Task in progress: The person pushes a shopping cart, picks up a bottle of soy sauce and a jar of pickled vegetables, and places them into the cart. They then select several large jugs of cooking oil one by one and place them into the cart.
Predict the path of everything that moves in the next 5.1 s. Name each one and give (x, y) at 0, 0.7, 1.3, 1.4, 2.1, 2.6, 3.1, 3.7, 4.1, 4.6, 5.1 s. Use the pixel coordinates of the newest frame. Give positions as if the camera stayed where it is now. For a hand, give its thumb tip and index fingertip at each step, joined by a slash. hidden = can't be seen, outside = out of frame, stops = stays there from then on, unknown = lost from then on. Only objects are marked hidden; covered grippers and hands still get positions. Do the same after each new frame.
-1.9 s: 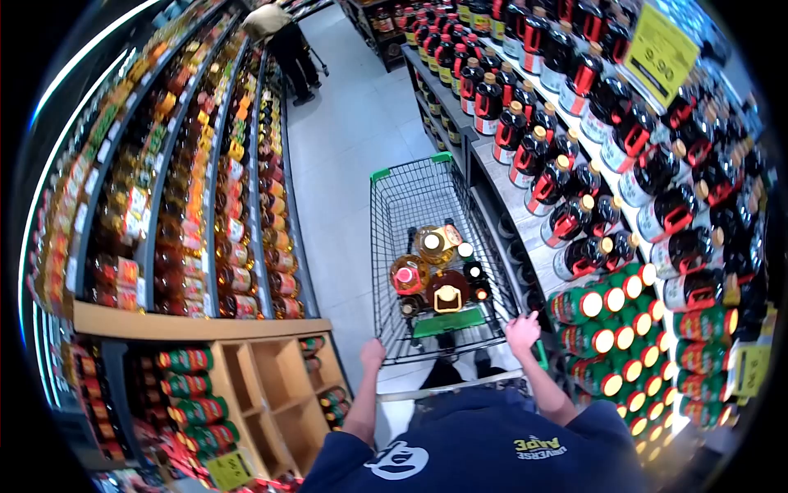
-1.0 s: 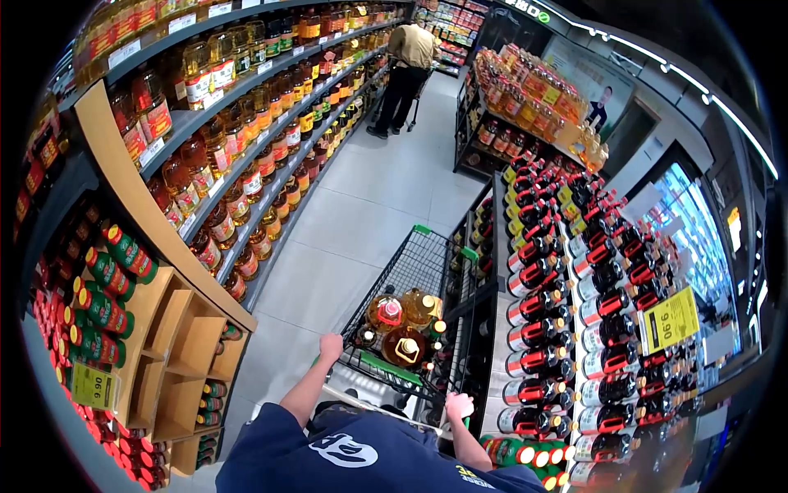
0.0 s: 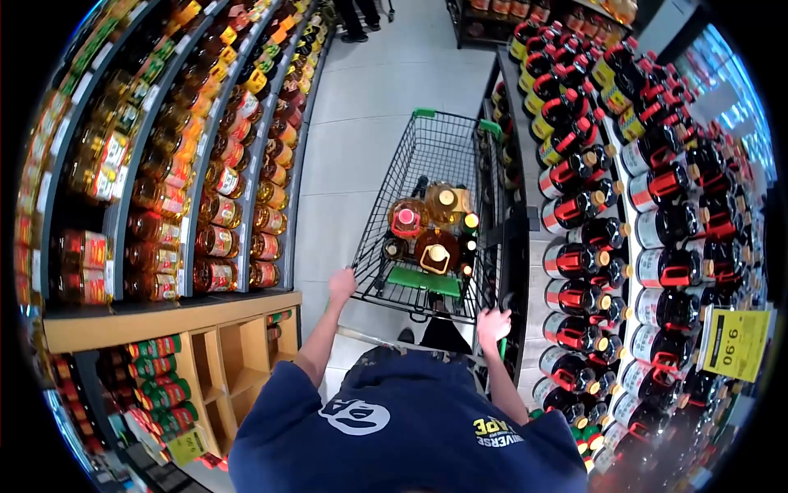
black wire shopping cart with green trim: (431, 219) (441, 176) (422, 144) (420, 140) (397, 106) (406, 92) (431, 83) (447, 66) (449, 55) (447, 46) (450, 36)
left hand: (351, 278)/(350, 276) (357, 229)/(352, 228) (350, 197)/(348, 195) (349, 191)/(347, 189) (339, 132)/(339, 133) (341, 124)/(342, 126) (355, 104)/(349, 108) (374, 80)/(367, 82) (378, 67)/(373, 68) (379, 51)/(376, 52) (388, 37)/(384, 39)
right hand: (488, 310)/(495, 315) (493, 252)/(499, 256) (485, 210)/(490, 216) (484, 205)/(488, 211) (459, 166)/(463, 171) (456, 154)/(460, 159) (467, 137)/(468, 142) (479, 106)/(481, 111) (479, 92)/(480, 96) (469, 78)/(472, 82) (467, 66)/(468, 70)

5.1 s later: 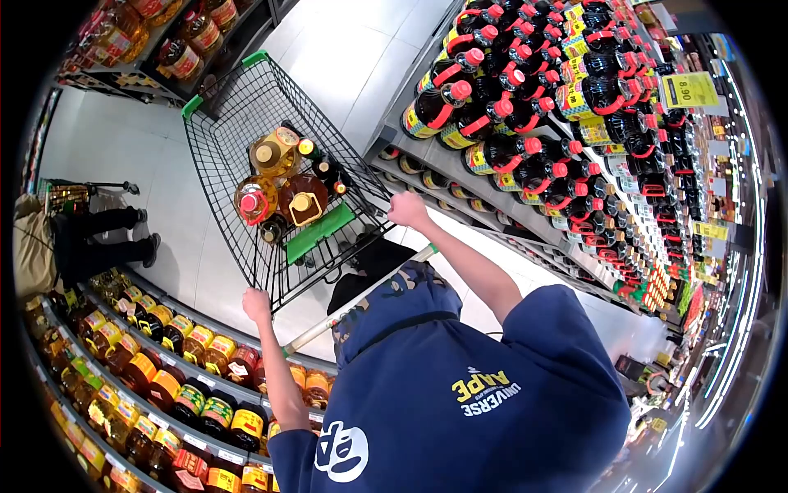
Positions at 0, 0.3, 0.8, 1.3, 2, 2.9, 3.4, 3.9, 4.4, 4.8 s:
black wire shopping cart with green trim: (286, 185) (276, 174) (262, 152) (259, 127) (264, 98) (296, 70) (312, 63) (321, 58) stops
left hand: (258, 292)/(257, 296) (238, 274)/(237, 278) (212, 232)/(210, 237) (206, 198)/(200, 206) (201, 148)/(195, 152) (215, 74)/(209, 77) (233, 52)/(226, 55) (246, 45)/(241, 43) (372, 51)/(375, 54) (416, 97)/(415, 101)
right hand: (394, 213)/(395, 211) (376, 201)/(379, 201) (347, 160)/(350, 162) (344, 121)/(346, 124) (347, 100)/(349, 102) (346, 80)/(346, 82) (352, 76)/(353, 80) (355, 84)/(359, 83) (451, 106)/(461, 118) (450, 97)/(449, 112)

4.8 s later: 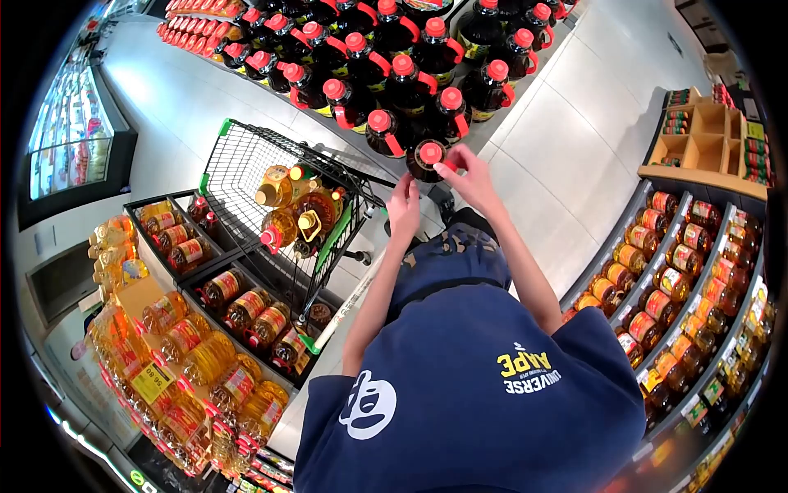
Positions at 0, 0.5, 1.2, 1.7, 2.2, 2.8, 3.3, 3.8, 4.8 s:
soy sauce bottle with red cap and yellow label: (427, 160) (436, 187) (345, 233) (316, 274) (279, 325) (263, 370) (264, 376) (262, 384) (273, 355)
left hand: (414, 182)/(411, 176) (411, 194)/(418, 190) (323, 297)/(354, 261) (308, 327)/(333, 293) (302, 336)/(321, 325) (298, 352)/(310, 358) (293, 358)/(307, 365) (298, 355)/(314, 360) (278, 384)/(272, 364)
right hand: (437, 166)/(450, 167) (427, 195)/(456, 197) (280, 175)/(312, 178) (255, 233)/(276, 237) (217, 319)/(224, 317) (192, 376)/(200, 383) (228, 373)/(215, 371) (229, 387)/(216, 393) (238, 270)/(239, 283)

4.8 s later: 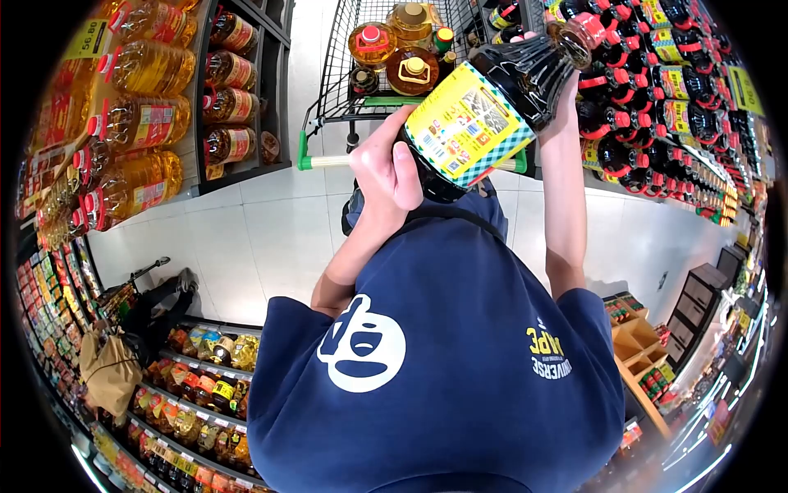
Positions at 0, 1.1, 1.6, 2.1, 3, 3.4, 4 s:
black wire shopping cart with green trim: (404, 52) (404, 52) (404, 44) (399, 33) (404, 1) outside outside
soy sauce bottle with red cap and yellow label: (490, 108) (468, 84) (399, 7) (372, 27) outside stops
left hand: (407, 137)/(412, 108) (347, 88)/(342, 82) (323, 94)/(317, 89) (323, 85)/(318, 80) (333, 43)/(325, 43) (342, 24)/(332, 24) outside
right hand: (571, 41)/(532, 33) (440, 9)/(431, 17) outside outside/(373, 0) outside (497, 18)/outside outside

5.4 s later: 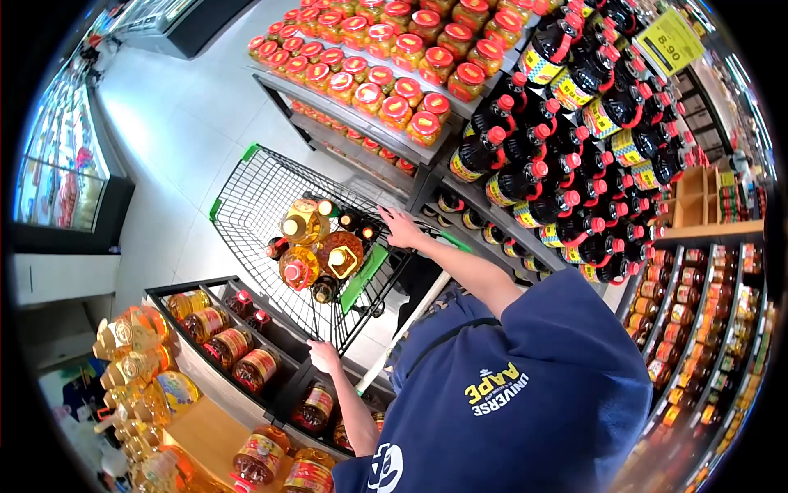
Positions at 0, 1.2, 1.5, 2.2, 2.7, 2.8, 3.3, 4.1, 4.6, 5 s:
black wire shopping cart with green trim: (314, 244) (295, 214) (290, 214) (280, 205) stops
red-lidded jar of pickled vegetables: (465, 81) (465, 81) (465, 81) (465, 81) (468, 79) (468, 79) (469, 82) (415, 85) (346, 154) (325, 163)
left hand: (321, 344)/(313, 344) (291, 309)/(285, 310) (287, 301)/(280, 302) (277, 284)/(272, 285) (274, 277)/(269, 279) (274, 278)/(268, 279) (274, 277)/(268, 279) (328, 131)/(328, 123) (313, 152)/(337, 143) (283, 172)/(321, 152)
right hand: (390, 237)/(379, 204) (367, 191)/(364, 179) (400, 117)/(398, 115) (457, 68)/(485, 56) (450, 65)/(483, 60) (450, 65)/(483, 60) (450, 69)/(478, 63) (413, 63)/(431, 45) (322, 131)/(326, 104) (282, 142)/(276, 141)

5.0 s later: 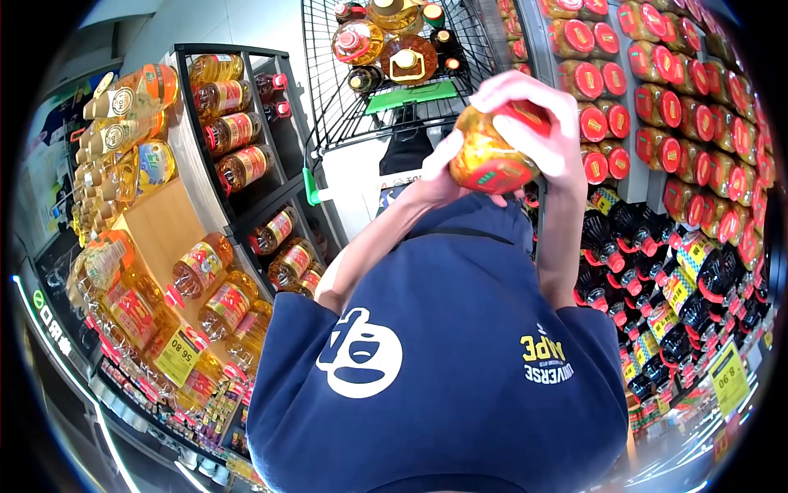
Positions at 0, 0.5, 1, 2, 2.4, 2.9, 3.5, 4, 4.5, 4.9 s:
red-lidded jar of pickled vegetables: (499, 145) (464, 139) (468, 149) (474, 147) (457, 134) outside outside outside hidden hidden
left hand: (452, 128)/(509, 133) (417, 126)/(485, 130) (421, 133)/(484, 139) (432, 127)/(484, 143) (418, 112)/(466, 123) (308, 55)/(289, 52) (309, 58)/(308, 53) (313, 54)/(312, 50) (318, 45)/(310, 42) (316, 115)/(304, 109)
right hand: (498, 121)/(491, 107) (441, 91)/(439, 104) (448, 101)/(443, 113) (465, 105)/(455, 109) (446, 96)/(442, 97) outside outside outside (447, 19)/(449, 17) (503, 100)/(505, 99)

